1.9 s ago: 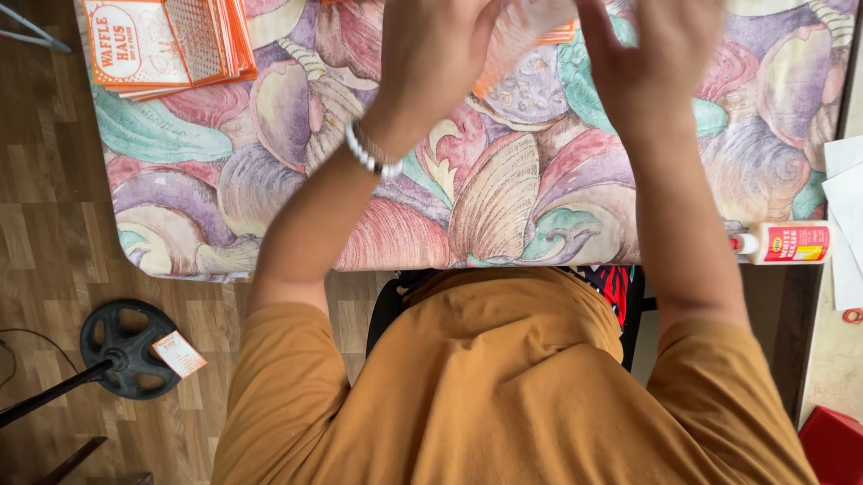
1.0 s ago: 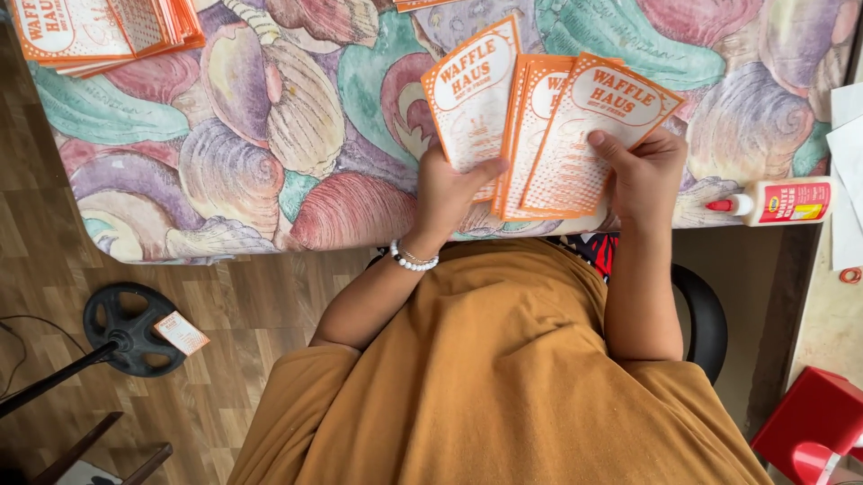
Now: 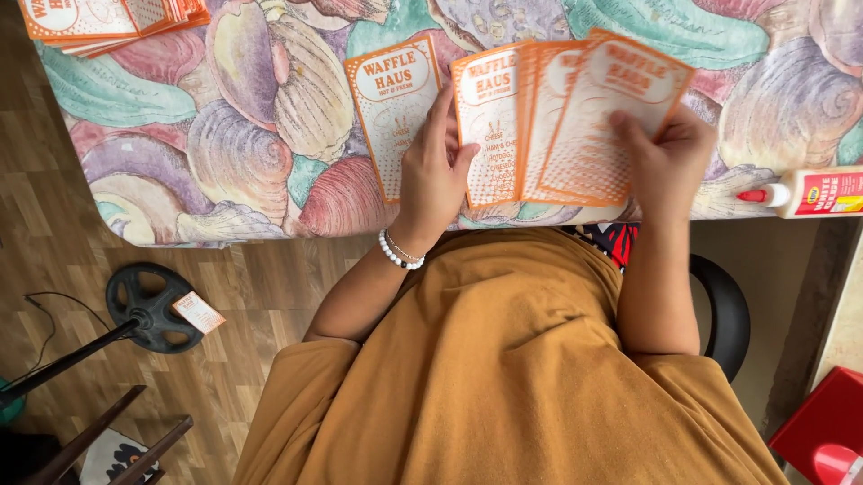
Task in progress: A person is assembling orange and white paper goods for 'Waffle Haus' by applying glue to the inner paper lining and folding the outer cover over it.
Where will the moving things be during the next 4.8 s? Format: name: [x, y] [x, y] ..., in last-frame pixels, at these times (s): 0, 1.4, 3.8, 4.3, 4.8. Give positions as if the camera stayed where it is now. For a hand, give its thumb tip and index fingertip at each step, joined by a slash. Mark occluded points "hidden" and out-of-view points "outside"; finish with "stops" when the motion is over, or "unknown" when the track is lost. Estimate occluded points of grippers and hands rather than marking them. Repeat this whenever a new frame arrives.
stack of orange and white Waffle Haus sleeves: [596, 124] [675, 121] hidden hidden hidden
orange and white Waffle Haus sleeve: [488, 127] [456, 134] stops
left hand: [476, 147]/[453, 92] [532, 196]/[552, 144] unknown
right hand: [620, 116]/[630, 128] [708, 116]/[739, 157] unknown

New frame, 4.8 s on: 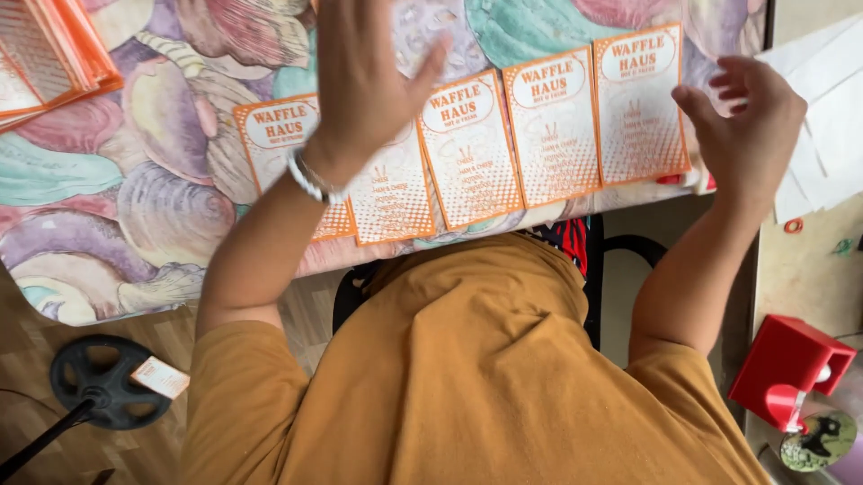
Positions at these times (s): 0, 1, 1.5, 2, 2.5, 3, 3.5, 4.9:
orange and white Waffle Haus sleeve: [286, 162] [321, 198] [302, 186] [304, 189] [306, 179] stops
orange and white Waffle Haus sleeve: [471, 150] [471, 150] [471, 150] [493, 147] [479, 146] stops
orange and white Waffle Haus sleeve: [553, 127] [553, 127] [553, 127] [553, 127] [584, 165] [577, 122] stops
orange and white Waffle Haus sleeve: [641, 104] [641, 104] [641, 104] [641, 104] [641, 104] [657, 104] [644, 94] [598, 106]
right hand: [670, 88]/[710, 63] [458, 265]/[460, 175] [409, 247]/[387, 181] [464, 243]/[468, 166] [535, 238]/[554, 164] [587, 200]/[632, 108] [639, 153]/[703, 81] [571, 174]/[668, 112]

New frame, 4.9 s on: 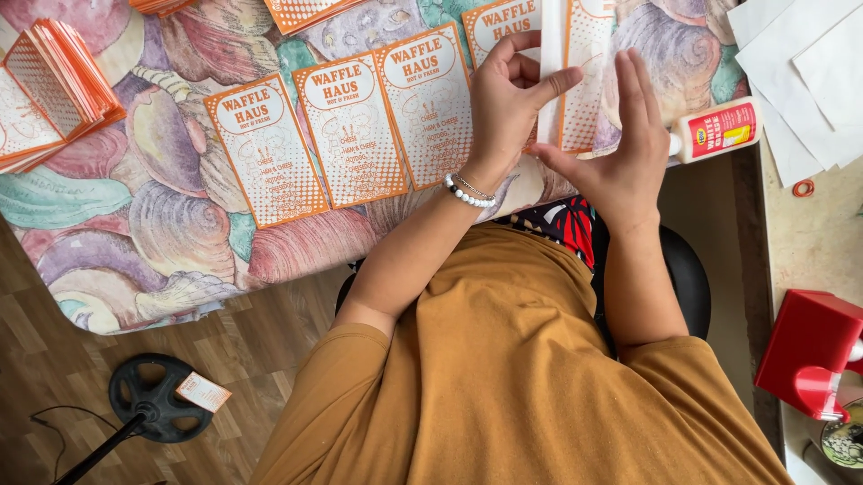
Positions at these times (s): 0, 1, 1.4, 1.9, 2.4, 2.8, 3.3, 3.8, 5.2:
orange and white Waffle Haus sleeve: [573, 74] [597, 62] [600, 80] [616, 86] [627, 92] [621, 95] [619, 90] [619, 93] [620, 98]
white glue bottle with red cap: [712, 132] [712, 132] [715, 130] [815, 149] [666, 154] [613, 151] [623, 151] [654, 137] [676, 130]
left hand: [579, 72]/[547, 44] [571, 84]/[607, 70] [586, 120]/[612, 78] [583, 129]/[610, 96] [574, 143]/[594, 99] [572, 149]/[593, 99] stops
right hand: [539, 138]/[623, 58] [705, 20]/[735, 45] [692, 132]/[780, 126] [734, 142]/[771, 138] [636, 156]/[685, 154] [612, 149]/[638, 153] [631, 146]/[664, 143] [668, 129]/[709, 120] [694, 121]/[732, 114]

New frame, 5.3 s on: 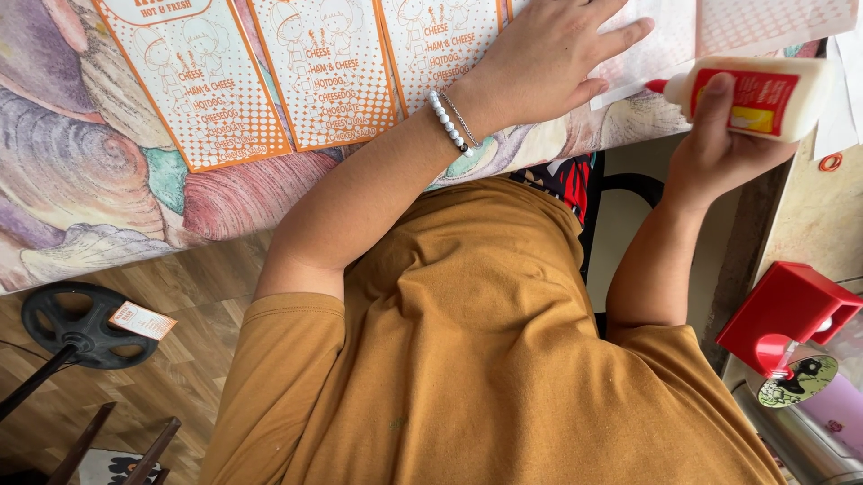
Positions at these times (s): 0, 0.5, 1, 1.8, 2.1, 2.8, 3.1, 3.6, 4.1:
orange and white Waffle Haus sleeve: [690, 27] [691, 27] [692, 29] [663, 38] [679, 38] [647, 41] [663, 32] [689, 26] [702, 31]
white glue bottle with red cap: [748, 98] [765, 91] [790, 84] [851, 131] [847, 104] [786, 120] [773, 121] [706, 141] [727, 121]
left hand: [605, 87]/[648, 24] [606, 86]/[647, 26] [607, 87]/[648, 26] [628, 82]/[653, 19] [593, 31]/[642, 13] [594, 75]/[593, 34] [587, 18]/[609, 28] [601, 103]/[652, 70] [602, 111]/[659, 73]
right hand: [734, 76]/[804, 71] [745, 67]/[780, 71] [776, 62]/[810, 74] outside outside/[850, 69] [773, 110]/[811, 120] [759, 113]/[798, 122] [681, 126]/[736, 138] [701, 102]/[712, 123]

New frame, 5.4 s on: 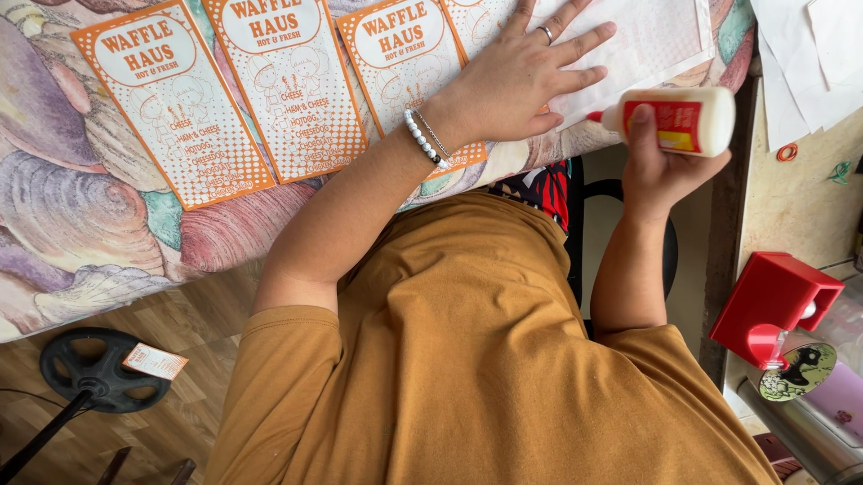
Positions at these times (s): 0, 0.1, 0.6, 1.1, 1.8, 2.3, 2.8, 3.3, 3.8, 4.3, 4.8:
orange and white Waffle Haus sleeve: [634, 40] [633, 42] [633, 45] [633, 47] [631, 54] [637, 56] [643, 59] [648, 61] [660, 112] [596, 175] [576, 182]
white glue bottle with red cap: [670, 121] [656, 127] [755, 87] [795, 73] [780, 84] [804, 132] [847, 150] [852, 173] stops
right hand: [646, 110]/[693, 127] [631, 119]/[685, 135] [736, 68]/[756, 77] [781, 50]/[790, 62] [758, 66]/[788, 81] [846, 124]/[811, 116] outside [842, 119]/outside [726, 94]/outside [655, 135]/[842, 84] [641, 152]/[830, 92]

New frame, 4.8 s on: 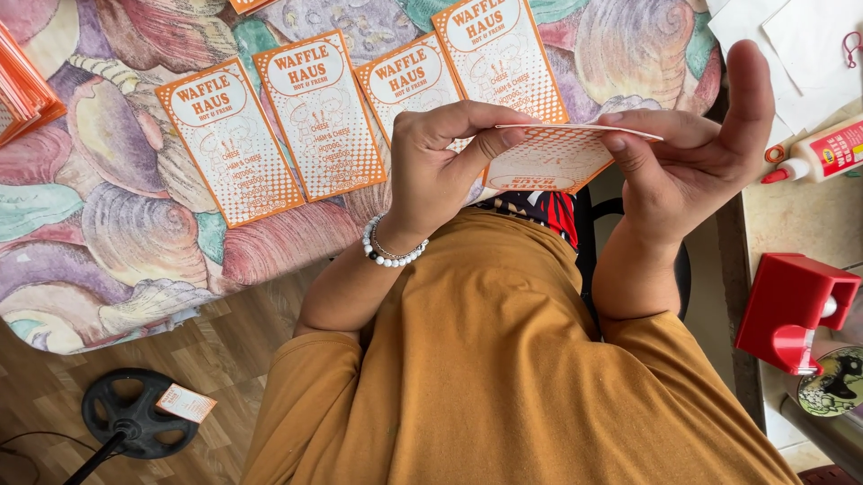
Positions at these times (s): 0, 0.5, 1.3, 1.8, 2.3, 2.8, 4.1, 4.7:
orange and white Waffle Haus sleeve: [556, 155] [557, 149] [561, 164] [536, 181] [515, 175] [512, 175] [550, 137] [561, 144]
left hand: [520, 129]/[526, 121] [516, 128]/[522, 121] [571, 161]/[554, 101] [510, 149]/[502, 152] [514, 144]/[502, 143] [496, 140]/[497, 140] [456, 121]/[448, 110] [454, 123]/[454, 118]
right hand: [612, 132]/[752, 61] [614, 130]/[752, 54] [604, 131]/[702, 62] [576, 125]/[657, 53] [522, 124]/[535, 127] [539, 120]/[549, 124] [649, 105]/[748, 47] [660, 103]/[785, 45]

